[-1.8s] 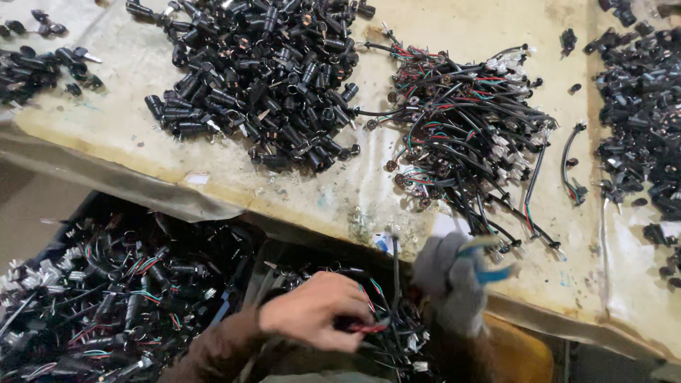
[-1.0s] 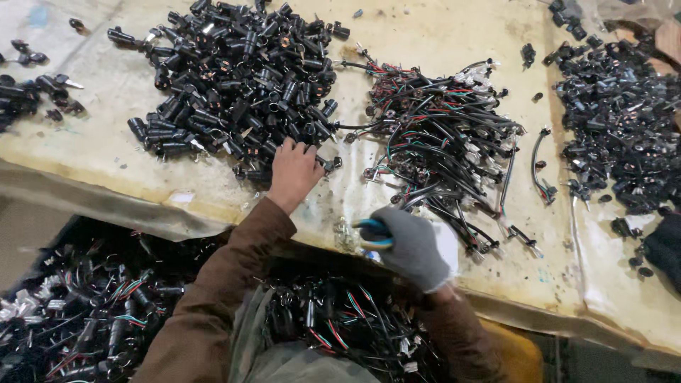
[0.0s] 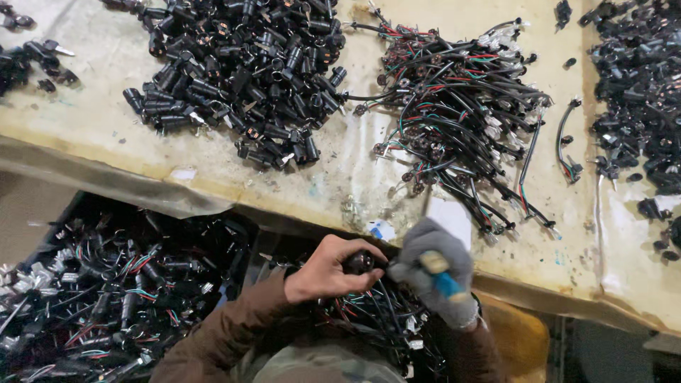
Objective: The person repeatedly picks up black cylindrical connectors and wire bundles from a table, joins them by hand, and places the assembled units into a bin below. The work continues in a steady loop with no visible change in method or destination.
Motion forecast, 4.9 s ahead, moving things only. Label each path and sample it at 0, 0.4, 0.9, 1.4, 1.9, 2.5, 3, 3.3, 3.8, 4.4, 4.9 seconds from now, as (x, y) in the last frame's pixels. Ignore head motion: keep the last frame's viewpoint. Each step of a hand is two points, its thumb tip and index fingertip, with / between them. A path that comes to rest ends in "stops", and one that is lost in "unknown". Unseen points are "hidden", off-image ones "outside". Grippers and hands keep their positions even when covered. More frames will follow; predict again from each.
blue-handled pliers: (439, 274) (378, 257) (450, 271) (462, 309) (422, 180) (414, 218) (380, 202) (383, 198) (387, 202) (396, 284) (401, 299)
black cylindrical connector: (360, 263) (349, 266) (375, 322) (369, 331) hidden hidden hidden hidden hidden hidden hidden
black sleeved wire bundle: (422, 213) (377, 209) (384, 250) (386, 255) (387, 303) hidden hidden hidden hidden hidden hidden
black cylindrical connector: hidden hidden hidden hidden hidden (300, 153) (308, 170) (303, 164) (354, 232) (360, 284) (357, 298)
black sleeved wire bundle: hidden hidden hidden hidden hidden (470, 129) (437, 153) (441, 150) (437, 159) (368, 205) (360, 228)
left hand: (369, 283)/(374, 262) (361, 285)/(350, 270) (381, 341)/(380, 316) (382, 344)/(379, 321) (325, 354)/(352, 335) (316, 166)/(295, 153) (306, 181)/(301, 159) (304, 175)/(300, 156) (384, 248)/(361, 220) (370, 310)/(377, 289) (369, 321)/(375, 296)
right hand: (384, 260)/(398, 248) (354, 265)/(365, 255) (472, 276)/(435, 295) (454, 304)/(429, 318) (412, 184)/(424, 170) (402, 218)/(409, 202) (386, 213)/(384, 194) (384, 215)/(387, 195) (376, 208)/(392, 201) (374, 294)/(380, 278) (378, 309)/(382, 293)

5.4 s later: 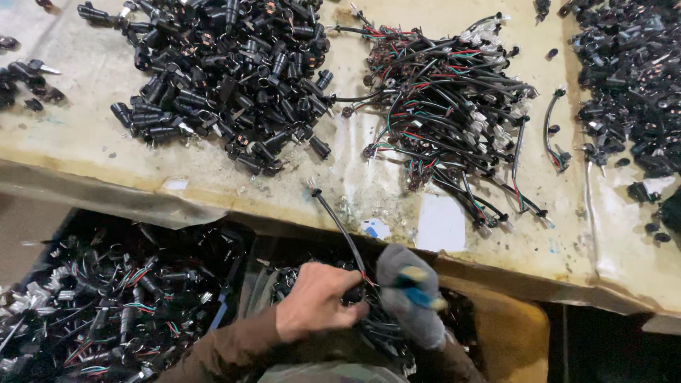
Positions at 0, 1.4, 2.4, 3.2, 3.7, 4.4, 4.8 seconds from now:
blue-handled pliers: (417, 288) (470, 163) (442, 259) (383, 281) (447, 297) (377, 161) (501, 160)
black cylindrical connector: (319, 147) (319, 147) (352, 252) (347, 296) (366, 329) hidden hidden
black sleeved wire bundle: hidden hidden (429, 191) (336, 239) (360, 252) hidden hidden
left hand: (363, 309)/(354, 291) (329, 267)/(344, 245) (372, 273)/(373, 254) (359, 312)/(352, 296) (378, 349)/(382, 329) (326, 348)/(354, 320) (306, 220)/(300, 193)
right hand: (391, 284)/(388, 282) (437, 154)/(437, 157) (388, 249)/(399, 241) (358, 287)/(367, 278) (462, 325)/(422, 321) (379, 168)/(381, 152) (490, 144)/(480, 140)

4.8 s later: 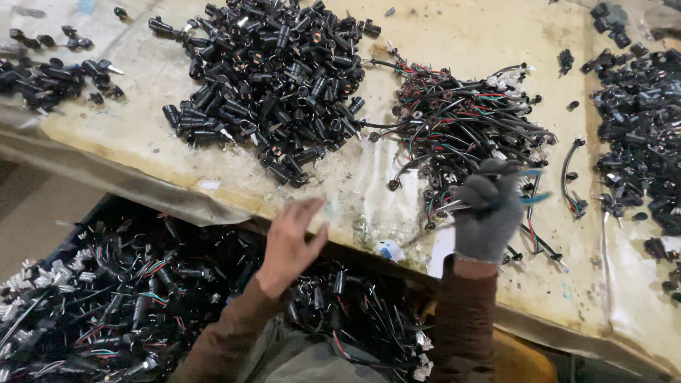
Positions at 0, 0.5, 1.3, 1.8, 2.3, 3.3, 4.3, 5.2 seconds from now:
blue-handled pliers: (521, 188) (389, 218) (417, 287) (393, 289) (400, 300) (447, 292) (425, 196) (380, 216)
black cylindrical connector: (308, 155) (320, 158) (372, 272) (357, 295) (359, 306) (372, 321) hidden hidden
black sleeved wire bundle: hidden (439, 169) (406, 212) (367, 226) (367, 232) (375, 250) hidden hidden
black cylindrical connector: hidden hidden hidden hidden hidden hidden (347, 164) (358, 181)
black sleeved wire bundle: hidden hidden hidden hidden hidden hidden (425, 148) (407, 168)
left hand: (326, 229)/(323, 202) (320, 169)/(318, 152) (382, 290)/(388, 273) (369, 312)/(358, 294) (373, 323)/(358, 308) (373, 341)/(371, 320) (350, 180)/(345, 158) (354, 182)/(355, 168)
right hand: (512, 172)/(502, 167) (396, 230)/(390, 207) (393, 277)/(402, 267) (370, 290)/(377, 280) (370, 297)/(376, 287) (430, 303)/(415, 303) (402, 191)/(414, 187) (380, 220)/(388, 213)

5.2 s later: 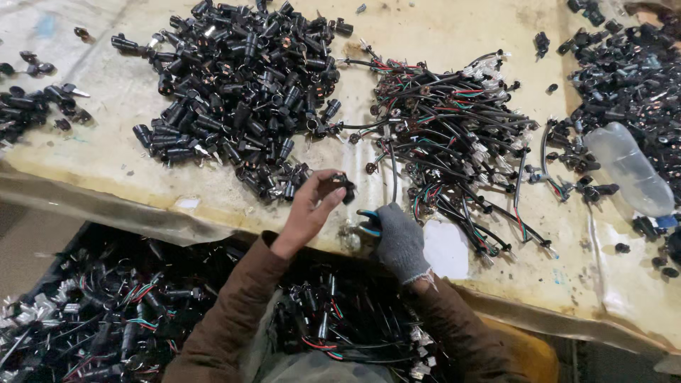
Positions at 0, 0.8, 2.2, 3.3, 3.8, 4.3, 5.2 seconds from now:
blue-handled pliers: (369, 222) (420, 301) (382, 285) (377, 149) (368, 228) (374, 233) (466, 320)
black cylindrical connector: (344, 189) (332, 274) (349, 294) hidden hidden hidden hidden
black sleeved wire bundle: (393, 172) (389, 233) (335, 244) hidden hidden hidden hidden
black cylindrical connector: hidden (329, 189) (329, 189) (329, 189) (334, 178) (354, 231) (365, 317)
black sleeved wire bundle: hidden hidden hidden hidden (389, 181) (401, 186) (372, 273)
left hand: (340, 192)/(340, 176) (338, 290)/(348, 268) (362, 307)/(352, 293) (321, 372)/(352, 344) (331, 189)/(342, 167) (372, 246)/(355, 218) (377, 327)/(376, 304)
right hand: (370, 226)/(377, 218) (388, 287)/(398, 283) (361, 283)/(371, 278) (374, 156)/(389, 150) (365, 239)/(374, 223) (367, 237)/(378, 224) (425, 326)/(423, 306)

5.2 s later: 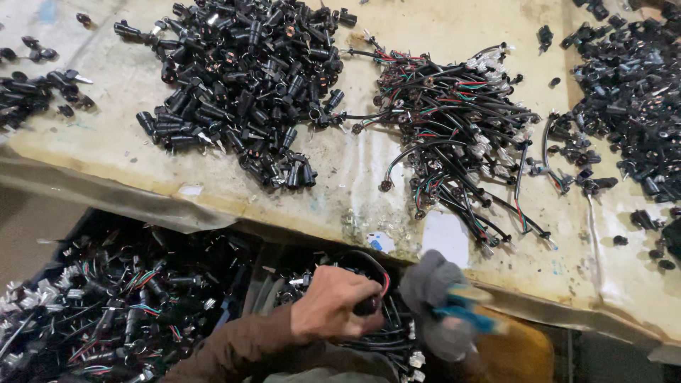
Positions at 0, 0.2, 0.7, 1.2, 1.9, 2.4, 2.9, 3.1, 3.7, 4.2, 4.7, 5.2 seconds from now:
blue-handled pliers: (466, 309) (462, 298) (439, 229) (374, 213) (376, 217) (392, 293) (399, 270) (407, 266) (450, 287) (460, 275) (421, 224) (400, 197)
black cylindrical connector: (366, 304) (375, 329) (319, 334) hidden hidden hidden hidden hidden hidden hidden hidden hidden
black sleeved wire bundle: (372, 262) (370, 269) (395, 305) hidden hidden hidden hidden hidden hidden hidden hidden hidden
black cylindrical connector: hidden hidden (307, 173) (307, 173) (352, 215) (361, 294) (363, 289) (364, 277) (374, 307) (372, 298) hidden hidden
black sleeved wire bundle: hidden hidden hidden (429, 174) (432, 187) (367, 221) (372, 214) (394, 209) (398, 233) (393, 232) hidden hidden
black cylindrical connector: hidden hidden hidden hidden (297, 173) (297, 173) (297, 173) (297, 173) (297, 173) (297, 173) (297, 173) (334, 180)
left hand: (377, 315)/(376, 293) (386, 350)/(386, 324) (343, 348)/(357, 336) (338, 232)/(328, 216) (360, 226)/(357, 207) (372, 315)/(369, 298) (370, 307)/(360, 288) (376, 289)/(364, 275) (388, 325)/(389, 304) (373, 318)/(381, 294) (336, 281)/(344, 258) (343, 197)/(336, 178)
right hand: (426, 314)/(424, 294) (479, 329)/(447, 326) (404, 234)/(409, 224) (372, 209)/(375, 197) (373, 218)/(383, 210) (385, 298)/(380, 284) (371, 291)/(377, 272) (382, 274)/(390, 263) (446, 296)/(426, 303) (435, 285)/(426, 285) (408, 223)/(412, 210) (397, 209)/(400, 193)

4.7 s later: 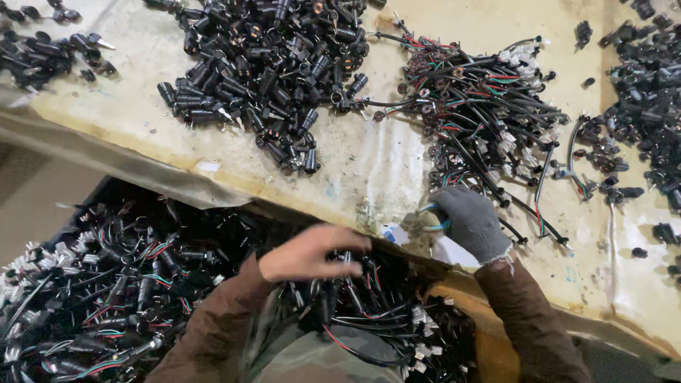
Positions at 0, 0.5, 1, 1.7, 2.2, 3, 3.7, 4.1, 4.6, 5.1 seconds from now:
blue-handled pliers: (436, 218) (416, 188) (479, 173) (401, 266) (468, 327) (510, 185) (395, 195) (397, 202) (448, 294) (445, 284)
black cylindrical connector: (311, 160) (353, 166) (368, 229) (362, 263) (376, 321) hidden hidden hidden hidden hidden
black sleeved wire bundle: hidden hidden hidden (371, 203) (388, 246) hidden hidden hidden hidden hidden
black cylindrical connector: hidden hidden hidden hidden hidden (310, 122) (318, 118) (369, 208) (381, 270) (369, 276)
black sleeved wire bundle: hidden hidden hidden hidden hidden hidden (462, 186) (468, 191) (432, 208) (408, 219)
left hand: (345, 270)/(355, 247) (360, 185)/(354, 164) (374, 244)/(382, 227) (373, 283)/(372, 263) (393, 338)/(396, 316) (341, 313)/(362, 291) (328, 133)/(312, 115) (379, 224)/(369, 196) (388, 292)/(392, 270) (379, 286)/(375, 274)
right hand: (423, 216)/(429, 203) (413, 201)/(417, 184) (461, 173)/(466, 166) (379, 252)/(391, 245) (450, 331)/(426, 329) (488, 177)/(502, 173) (386, 204)/(396, 191) (391, 214)/(402, 204) (408, 276)/(418, 262) (406, 284)/(414, 272)

